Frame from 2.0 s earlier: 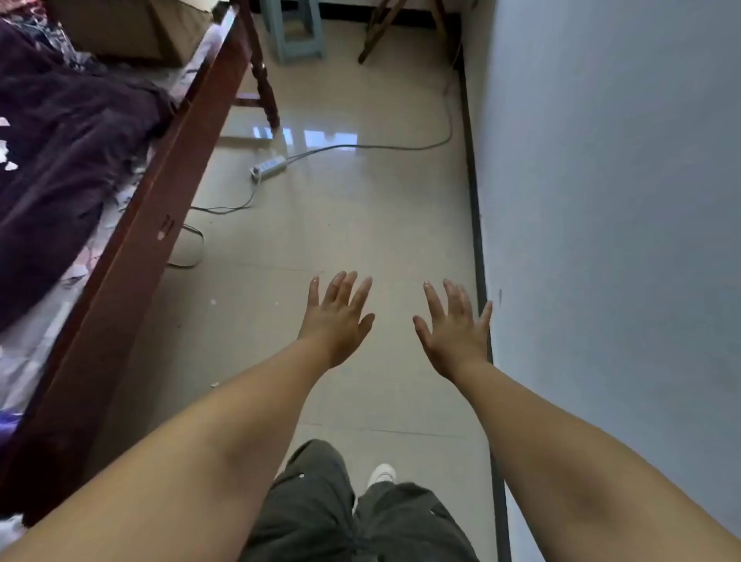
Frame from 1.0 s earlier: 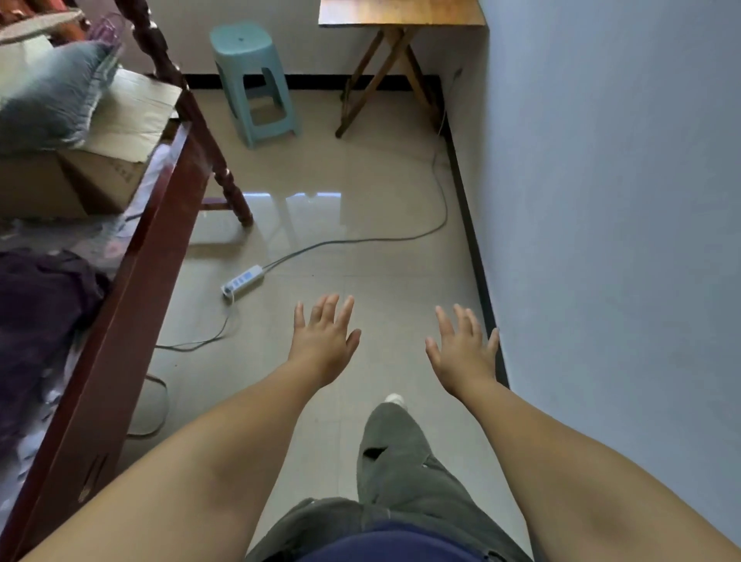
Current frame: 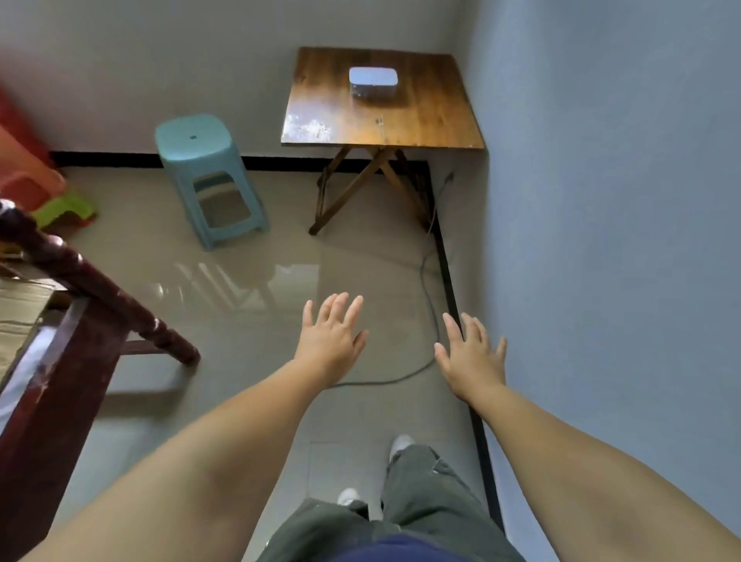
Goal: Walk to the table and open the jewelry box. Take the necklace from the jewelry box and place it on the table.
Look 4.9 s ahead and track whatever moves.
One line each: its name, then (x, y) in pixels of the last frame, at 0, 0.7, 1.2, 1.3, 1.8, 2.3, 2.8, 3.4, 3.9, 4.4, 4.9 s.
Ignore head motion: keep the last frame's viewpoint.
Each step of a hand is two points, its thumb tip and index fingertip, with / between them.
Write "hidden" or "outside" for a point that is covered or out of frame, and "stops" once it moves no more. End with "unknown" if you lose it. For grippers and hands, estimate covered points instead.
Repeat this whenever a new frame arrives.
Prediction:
silver necklace with round pale pendant: hidden hidden hidden hidden hidden hidden (358, 88) (358, 88) (361, 66) (363, 40) (338, 102)
left hand: (362, 326)/(355, 291) (363, 165)/(354, 150) (351, 95)/(344, 87) (356, 92)/(349, 85) (356, 75)/(345, 86) (353, 67)/(351, 70) (350, 55)/(351, 54) (351, 82)/(352, 77) (351, 83)/(350, 83) (354, 49)/(355, 57) (340, 94)/(335, 101)
right hand: (441, 340)/(449, 312) (406, 181)/(410, 169) (396, 108)/(403, 101) (397, 101)/(405, 96) (394, 77)/(402, 83) (401, 73)/(399, 75) (396, 57)/(396, 54) (362, 71)/(359, 74) (355, 85)/(357, 87) (373, 33)/(370, 35) (341, 111)/(336, 107)

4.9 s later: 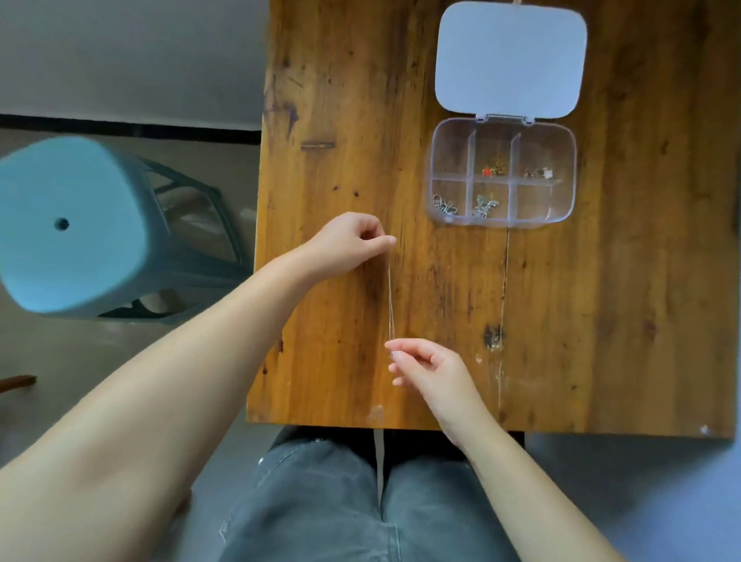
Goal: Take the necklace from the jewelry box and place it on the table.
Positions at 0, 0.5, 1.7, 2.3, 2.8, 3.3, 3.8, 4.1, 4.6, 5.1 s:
silver necklace with round pale pendant: (390, 299) (377, 302) (384, 324) stops
gold necklace with red pendant: (493, 169) (493, 169) (533, 205) (423, 304) (420, 318) stops
rose-gold necklace with white flower pendant: (538, 173) (538, 173) (538, 173) (538, 173) (538, 173) (538, 173) (533, 174) (600, 174) (506, 296) (480, 318)
left hand: (396, 239)/(379, 253) (393, 250)/(389, 244) (511, 232)/(506, 246) (422, 253)/(425, 254) (476, 226)/(478, 208) (478, 207)/(476, 208) (474, 209)/(475, 210) (567, 227)/(575, 179) (515, 241)/(493, 268) (505, 264)/(493, 279)
right hand: (396, 354)/(385, 347) (384, 351)/(377, 330) (571, 190)/(567, 180) (411, 353)/(418, 345) (566, 177)/(546, 162) (556, 175)/(548, 161) (555, 170)/(548, 164) (591, 181)/(583, 172) (505, 348)/(501, 341) (469, 356)/(472, 360)

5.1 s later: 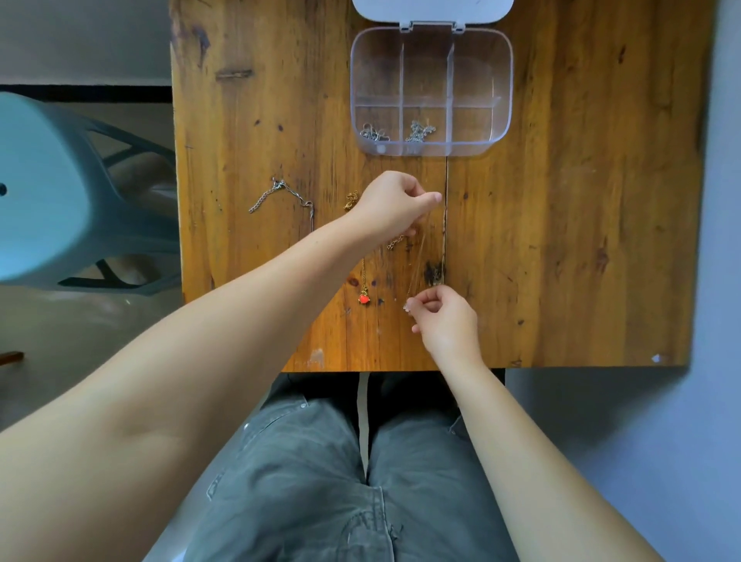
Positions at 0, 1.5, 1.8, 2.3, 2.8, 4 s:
silver necklace with round pale pendant: (374, 136) (479, 99) (540, 201) (503, 239) (486, 214) (486, 214)
silver necklace with small crystal pendant: (420, 132) (420, 132) (420, 132) (420, 132) (408, 137) (575, 105)
left hand: (437, 193)/(427, 211) (452, 125)/(444, 148) (520, 126)/(511, 158) (478, 185)/(478, 187) (376, 140)/(378, 139) (521, 143)/(508, 176)
right hand: (410, 295)/(413, 300) (516, 93)/(505, 90) (533, 267)/(525, 265) (483, 292)/(487, 295) (424, 125)/(408, 125) (594, 88)/(588, 85)

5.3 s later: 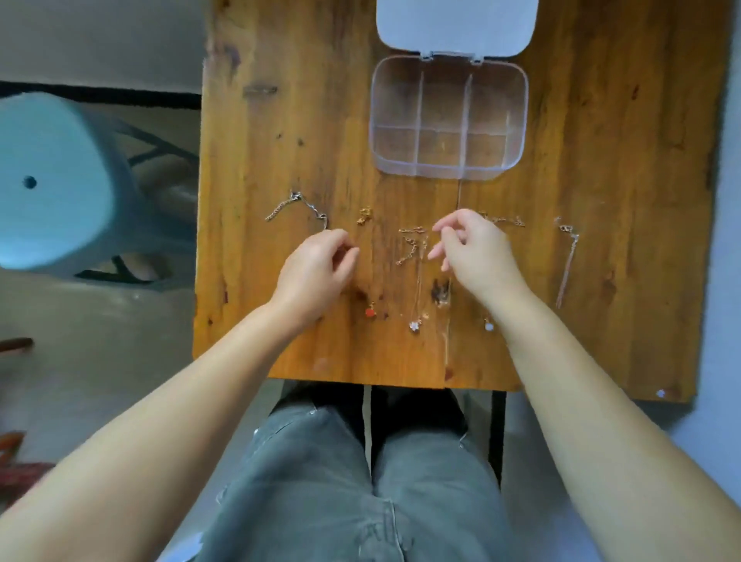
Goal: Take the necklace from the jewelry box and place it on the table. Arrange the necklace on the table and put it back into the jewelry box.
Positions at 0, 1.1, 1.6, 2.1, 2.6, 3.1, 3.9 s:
silver necklace with round pale pendant: (320, 216) (332, 148) (407, 84) (400, 101) stops
gold necklace with red pendant: (369, 267) (369, 267) (369, 267) (369, 267) (366, 268) (453, 112) (438, 119)
left hand: (353, 249)/(345, 258) (296, 121)/(295, 118) (389, 66)/(397, 70) (363, 166)/(356, 170) (373, 308)/(359, 305) (429, 118)/(418, 118) (480, 202)/(483, 195)
right hand: (450, 226)/(433, 231) (352, 179)/(343, 185) (426, 43)/(418, 42) (401, 144)/(385, 145) (368, 222)/(371, 222) (489, 71)/(486, 68) (519, 225)/(508, 222)

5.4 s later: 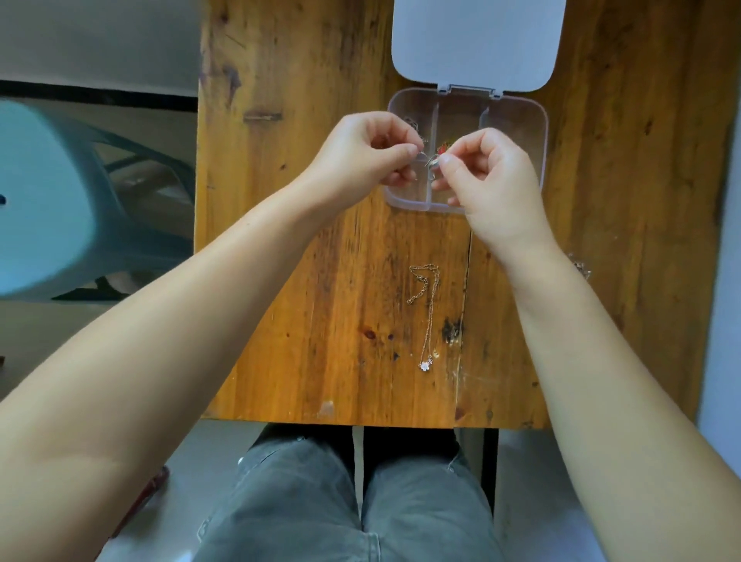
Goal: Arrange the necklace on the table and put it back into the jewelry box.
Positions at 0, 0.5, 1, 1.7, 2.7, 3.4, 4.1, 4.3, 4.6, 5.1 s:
rose-gold necklace with white flower pendant: (430, 313) (430, 313) (430, 313) (430, 313) (430, 313) (430, 313) (430, 313) (429, 317) (433, 317) (600, 338)
silver necklace with round pale pendant: (428, 160) (464, 148) (455, 140) hidden (408, 192) stops
silver necklace with small crystal pendant: (581, 269) (581, 269) (581, 269) (581, 269) (605, 342) (469, 190) (458, 193) stops
left hand: (411, 150)/(418, 152) (437, 174)/(456, 135) (400, 162)/(404, 169) (424, 167)/(434, 162) (582, 263)/(581, 267) (465, 163)/(469, 163) (431, 327)/(420, 328) (435, 368)/(413, 351) (426, 354)/(419, 352) (584, 378)/(582, 376)
right hand: (446, 152)/(445, 155) (481, 134)/(480, 130) (473, 124)/(473, 123) (573, 242)/(557, 239) (609, 354)/(599, 355) (485, 174)/(476, 168) (437, 278)/(440, 259) (424, 280)/(435, 270) (438, 275)/(440, 281) (612, 288)/(610, 291)

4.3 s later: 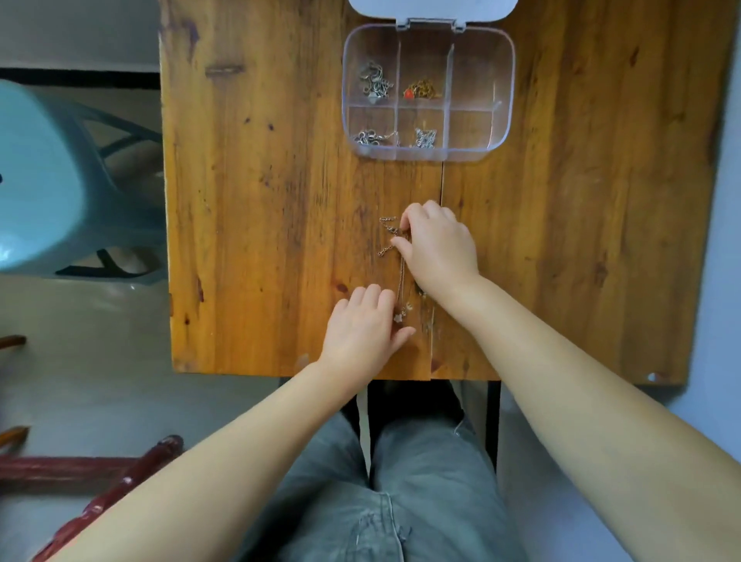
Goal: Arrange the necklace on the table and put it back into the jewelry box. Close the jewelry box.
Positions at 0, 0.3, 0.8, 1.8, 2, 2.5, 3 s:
clear plastic jewelry box with white lid: (428, 75) (428, 75) (428, 75) (428, 75) (428, 75) (429, 60) (427, 94)
rose-gold necklace with white flower pendant: (401, 269) (403, 267) (567, 277) (638, 252) stops
left hand: (408, 320)/(387, 305) (397, 305)/(392, 303) (547, 316)/(544, 313) (595, 287)/(583, 274) (429, 132)/(426, 130) outside (346, 88)/(340, 61)
right hand: (395, 232)/(407, 222) (407, 225)/(411, 232) (588, 230)/(583, 231) (678, 110)/(642, 127) (619, 16)/(586, 21) outside (506, 85)/(510, 54)

